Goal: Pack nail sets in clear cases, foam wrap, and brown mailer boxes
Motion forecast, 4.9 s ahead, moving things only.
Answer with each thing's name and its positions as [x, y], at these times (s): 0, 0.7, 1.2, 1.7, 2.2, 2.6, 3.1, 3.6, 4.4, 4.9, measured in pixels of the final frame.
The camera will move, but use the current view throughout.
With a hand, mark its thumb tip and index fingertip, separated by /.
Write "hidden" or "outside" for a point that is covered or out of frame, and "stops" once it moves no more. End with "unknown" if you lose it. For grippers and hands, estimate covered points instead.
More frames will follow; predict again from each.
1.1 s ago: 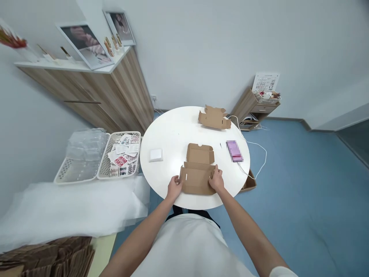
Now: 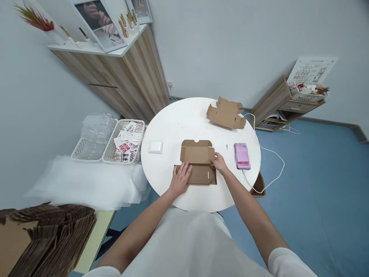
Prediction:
brown cardboard mailer box: [197, 165] [192, 167] [189, 171] [188, 172] [190, 173] [191, 173] [193, 172] [197, 169] [201, 157] [201, 157]
left hand: [188, 184]/[192, 168] [178, 181]/[168, 169] [179, 180]/[176, 174] [177, 177]/[176, 173] [183, 193]/[182, 167] [184, 193]/[183, 168] [188, 194]/[184, 168] [183, 185]/[183, 176] [185, 177]/[178, 169] [150, 152]/[146, 150]
right hand: [210, 160]/[211, 154] [200, 187]/[199, 166] unknown

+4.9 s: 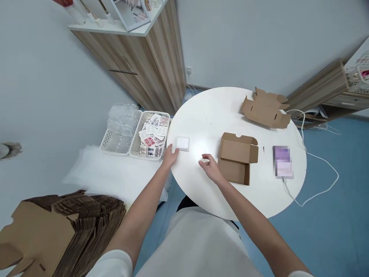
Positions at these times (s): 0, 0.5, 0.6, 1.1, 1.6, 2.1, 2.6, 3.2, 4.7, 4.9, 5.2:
brown cardboard mailer box: [236, 160] [236, 160] [236, 160] [236, 160] [236, 160] [235, 163] [235, 168] [232, 177] [229, 177] stops
white foam-wrapped packet: [182, 143] [185, 146] [188, 148] [237, 169] [236, 174] [243, 178] [243, 178] hidden hidden hidden hidden
left hand: [177, 149]/[171, 145] [180, 148]/[180, 143] [183, 150]/[182, 145] [228, 171]/[227, 164] [226, 177]/[225, 171] [217, 148]/[217, 151] [218, 171]/[220, 154] [224, 177]/[215, 166] [212, 175]/[214, 169] [212, 176]/[215, 167] [213, 176]/[216, 170]
right hand: [203, 161]/[204, 156] [191, 149]/[192, 147] [194, 152]/[196, 149] [243, 174]/[243, 170] [240, 179]/[237, 176] [262, 152]/[251, 154] [255, 174]/[250, 159] [249, 181]/[248, 171] [248, 174]/[249, 183] [249, 175]/[249, 185] [251, 177]/[247, 184]

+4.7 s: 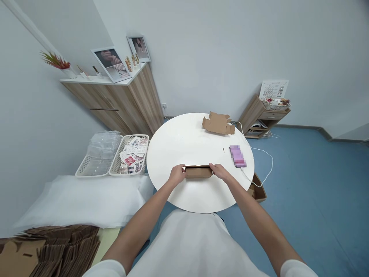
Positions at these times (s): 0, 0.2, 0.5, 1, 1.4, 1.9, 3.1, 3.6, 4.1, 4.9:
brown cardboard mailer box: [198, 172] [198, 172] [199, 173] [200, 174] [199, 174] [199, 174] [200, 175] [200, 175] [203, 174] [207, 180]
left hand: [185, 174]/[187, 169] [186, 174]/[187, 167] [186, 174]/[189, 170] [187, 177]/[190, 171] [187, 176]/[188, 170] [188, 169]/[186, 173] [189, 177]/[188, 172] [189, 179]/[186, 175] [194, 183]/[192, 180] [197, 185]/[195, 179]
right hand: [210, 164]/[213, 172] [210, 165]/[212, 173] [210, 165]/[211, 172] [212, 169]/[209, 168] [211, 168]/[208, 167] [211, 169]/[209, 168] [211, 170]/[210, 169] [212, 176]/[211, 170] [215, 180]/[216, 179] [217, 186]/[219, 178]

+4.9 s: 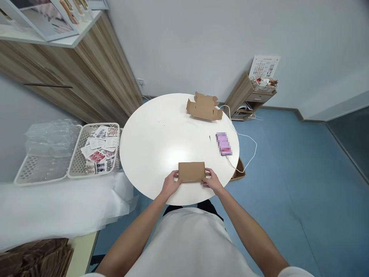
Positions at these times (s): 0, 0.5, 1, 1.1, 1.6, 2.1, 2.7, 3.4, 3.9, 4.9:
brown cardboard mailer box: [191, 172] [243, 177] [272, 171] [275, 167] hidden hidden hidden hidden hidden hidden
left hand: [180, 179]/[179, 172] [233, 179]/[231, 172] unknown
right hand: [202, 179]/[204, 169] [254, 187]/[254, 180] [281, 182]/[283, 178] [280, 182]/[280, 178] [250, 180]/[247, 177] [218, 162]/[220, 153] [215, 153]/[217, 145] [146, 171]/[142, 168] [99, 167]/[98, 156] [97, 160]/[96, 148]

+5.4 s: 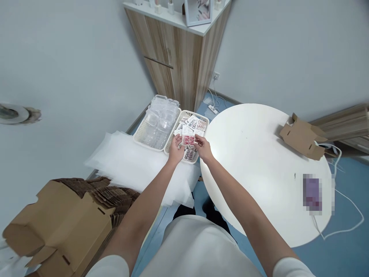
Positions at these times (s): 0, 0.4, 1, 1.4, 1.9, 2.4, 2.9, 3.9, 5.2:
card of red press-on nails: [189, 140] [224, 177] [278, 215] [284, 218] [282, 213] [284, 209] [288, 214] [260, 191] [214, 154]
left hand: [184, 146]/[180, 134] [219, 175]/[219, 163] [274, 206]/[267, 196] [283, 212]/[276, 209] [279, 209]/[272, 205] [280, 212]/[272, 210] [281, 211]/[275, 207] [257, 199]/[248, 190] [209, 160]/[210, 153]
right hand: [195, 144]/[195, 135] [235, 179]/[233, 177] [290, 227]/[286, 225] [295, 228]/[292, 225] [293, 227]/[286, 220] [297, 217]/[291, 210] [294, 207]/[285, 201] [268, 203]/[264, 188] [218, 161]/[218, 154]

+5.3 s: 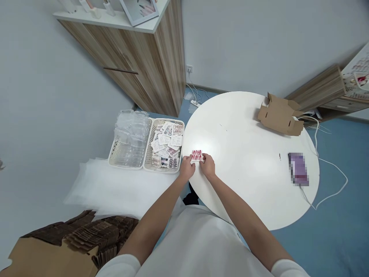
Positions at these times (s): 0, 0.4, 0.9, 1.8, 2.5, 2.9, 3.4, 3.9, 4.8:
clear plastic case: hidden hidden hidden hidden hidden [137, 145] [135, 148] [152, 169] [255, 211]
left hand: [193, 164]/[193, 155] [194, 164]/[193, 155] [199, 174]/[190, 161] [168, 209]/[164, 198] [137, 159]/[130, 148] [139, 152]/[135, 143] [135, 154]/[131, 146] [147, 171]/[144, 168] [252, 210]/[247, 205]
right hand: [203, 162]/[202, 154] [202, 162]/[202, 155] [206, 178]/[209, 163] [181, 199]/[179, 194] [144, 160]/[145, 148] [143, 155]/[142, 144] [140, 155]/[140, 145] [158, 174]/[161, 165] [271, 219]/[266, 209]

